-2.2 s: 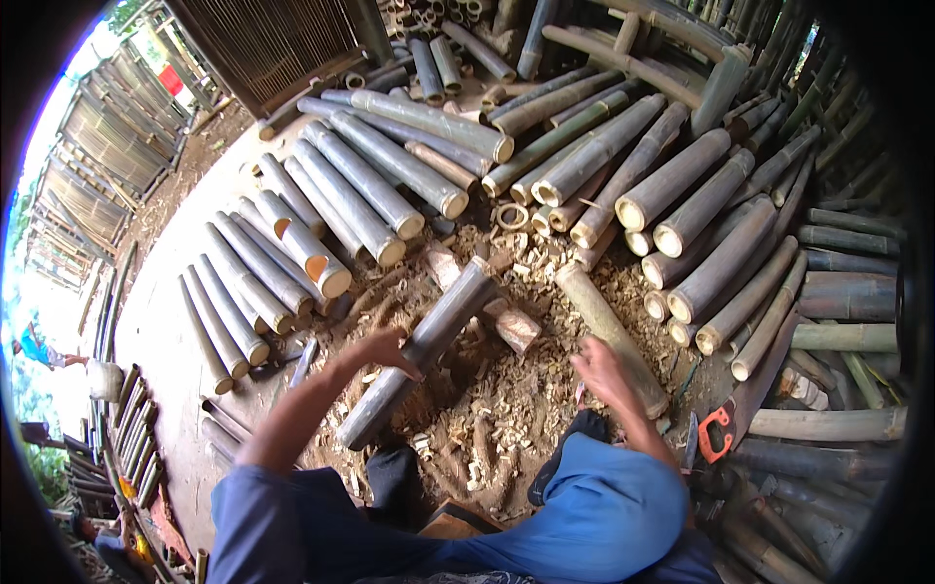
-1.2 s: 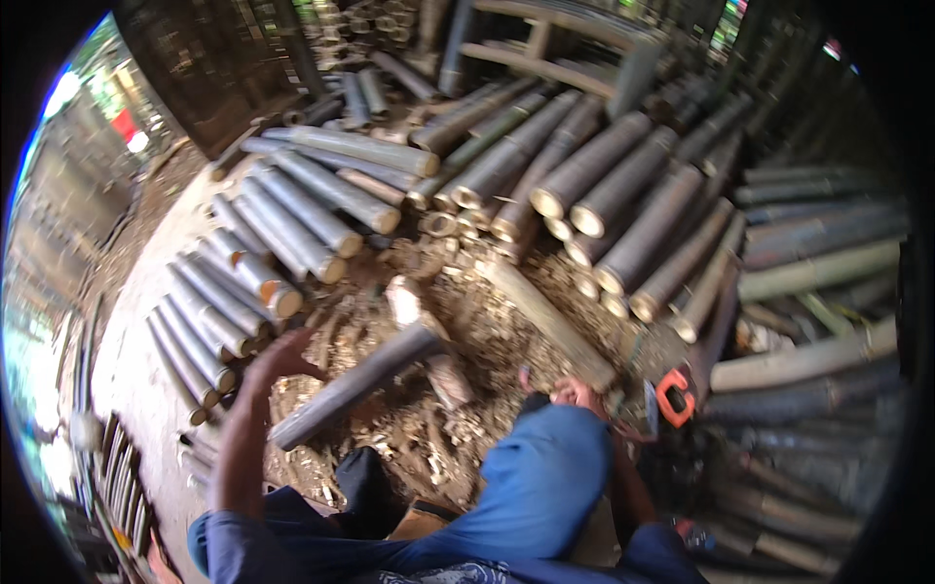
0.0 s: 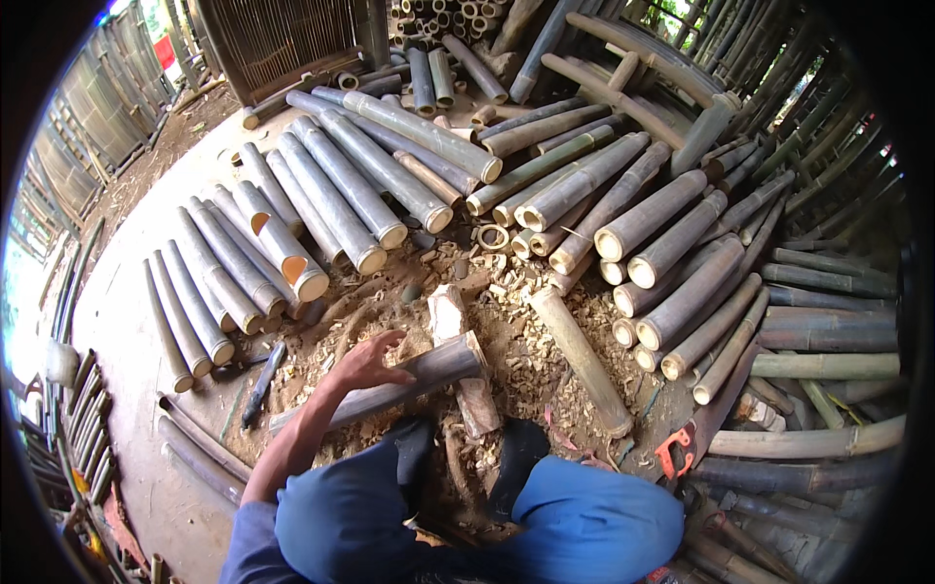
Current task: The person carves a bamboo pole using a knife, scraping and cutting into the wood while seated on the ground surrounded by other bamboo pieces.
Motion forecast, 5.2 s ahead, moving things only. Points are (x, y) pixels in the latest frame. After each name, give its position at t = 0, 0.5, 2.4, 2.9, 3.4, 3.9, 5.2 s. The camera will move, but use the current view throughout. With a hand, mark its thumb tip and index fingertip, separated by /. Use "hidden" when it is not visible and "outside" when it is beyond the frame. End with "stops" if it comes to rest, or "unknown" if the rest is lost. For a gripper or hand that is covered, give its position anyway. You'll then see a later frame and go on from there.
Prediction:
long knife with dark handle: (590, 417) (528, 361) (509, 363) (492, 353) (470, 351) (463, 342) (469, 352)
left hand: (408, 385)/(400, 333) (371, 408)/(380, 364) (400, 409)/(403, 369) (396, 408)/(405, 375) stops
right hand: (635, 505)/(656, 497) (514, 411)/(532, 397) (509, 407)/(518, 398) (511, 406)/(524, 379) (494, 399)/(504, 375) stops

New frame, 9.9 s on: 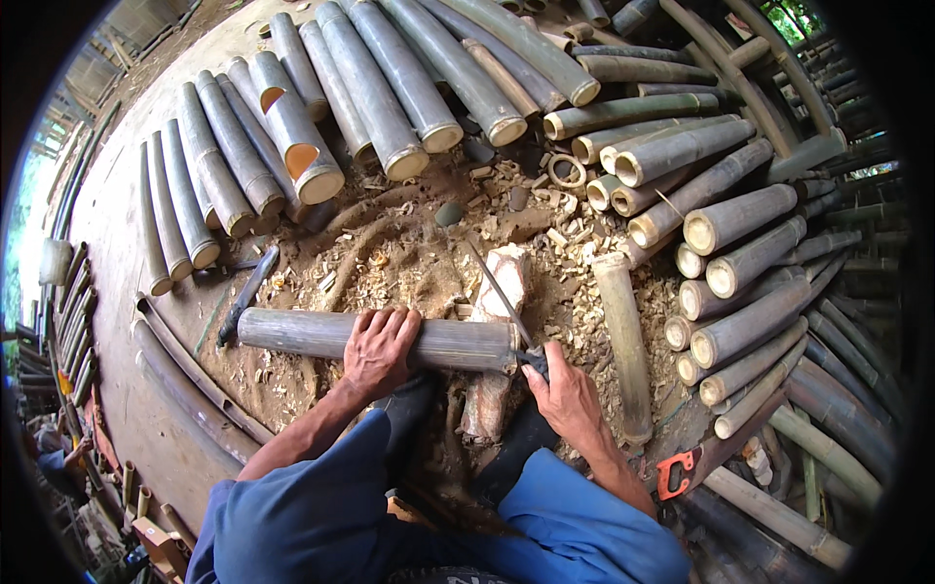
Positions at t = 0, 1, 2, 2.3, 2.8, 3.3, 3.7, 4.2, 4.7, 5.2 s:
left hand: (416, 351)/(415, 315) (388, 369)/(397, 323) (406, 361)/(414, 317) (407, 356)/(412, 314) (413, 353)/(411, 309) (407, 354)/(405, 311) (404, 352)/(403, 314) (395, 366)/(403, 314) (407, 361)/(404, 318) (411, 359)/(401, 315)

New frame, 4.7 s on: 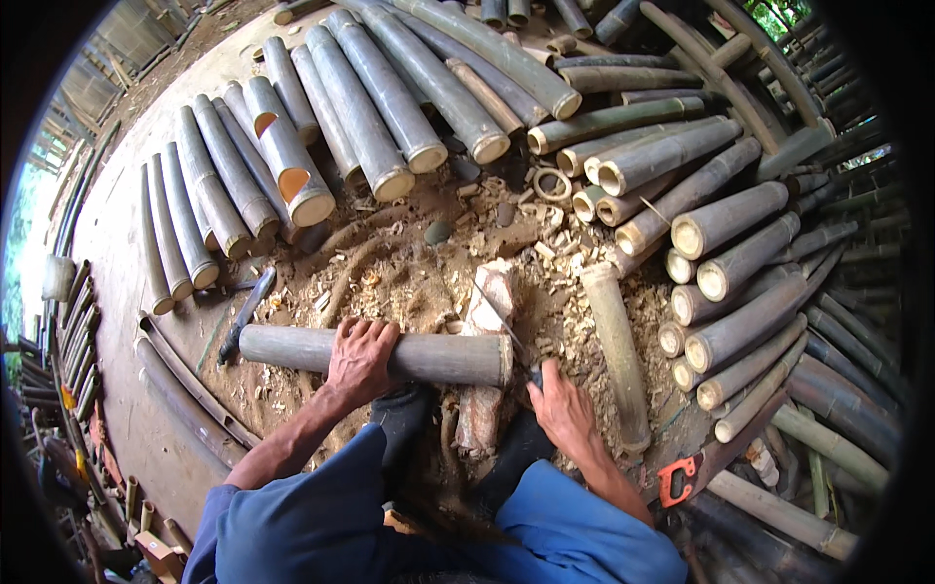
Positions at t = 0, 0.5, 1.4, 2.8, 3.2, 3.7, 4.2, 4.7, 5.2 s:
left hand: (401, 372)/(396, 331) (404, 371)/(393, 328) (386, 361)/(385, 332) (387, 376)/(384, 339) (387, 373)/(384, 339) (382, 363)/(380, 332) (380, 366)/(378, 333) (381, 367)/(379, 335) (380, 382)/(377, 339)
right hand: (532, 384)/(547, 376) (526, 383)/(546, 374) (522, 386)/(541, 370) (526, 387)/(542, 369) (527, 391)/(546, 377) (518, 389)/(538, 374) (513, 392)/(535, 373) (518, 385)/(537, 369) (525, 396)/(544, 368)

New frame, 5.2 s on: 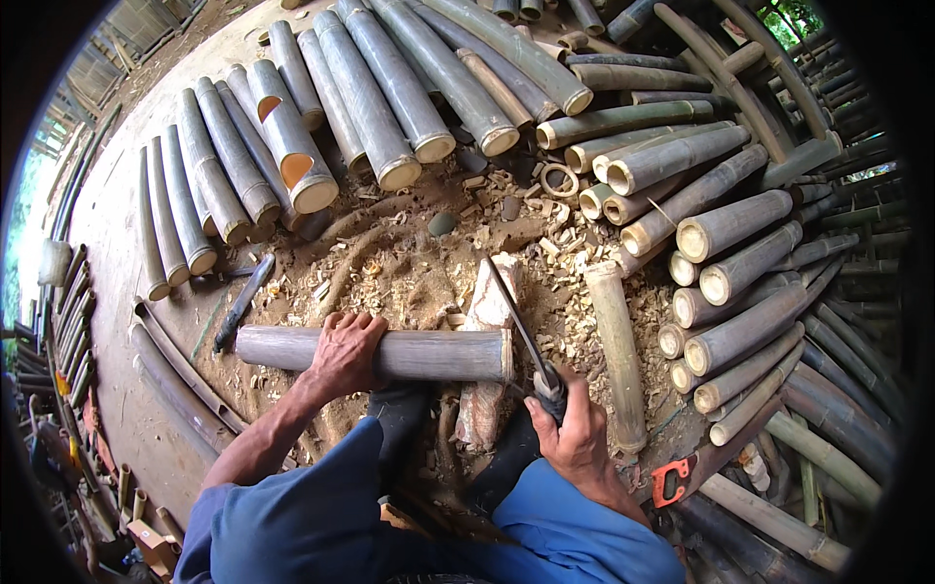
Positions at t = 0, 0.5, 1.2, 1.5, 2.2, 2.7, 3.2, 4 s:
long knife with dark handle: (526, 336) (517, 340) (505, 321) (506, 321) (515, 329) (519, 327) (511, 324) (507, 325)
right hand: (531, 398)/(552, 371) (522, 387)/(543, 377) (518, 389)/(542, 370) (524, 379)/(544, 367) stops

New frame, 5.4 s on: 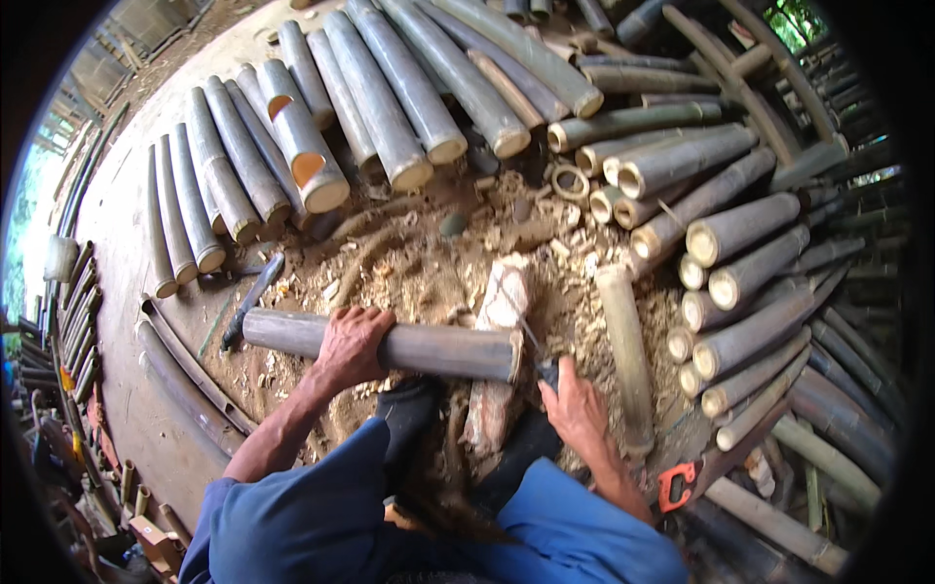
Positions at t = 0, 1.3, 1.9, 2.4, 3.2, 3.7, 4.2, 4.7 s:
right hand: (541, 380)/(557, 371) (533, 386)/(553, 371) (527, 388)/(547, 374) (534, 385)/(548, 376) (535, 382)/(550, 371) (535, 386)/(552, 370) (527, 394)/(544, 383) (523, 398)/(544, 373)

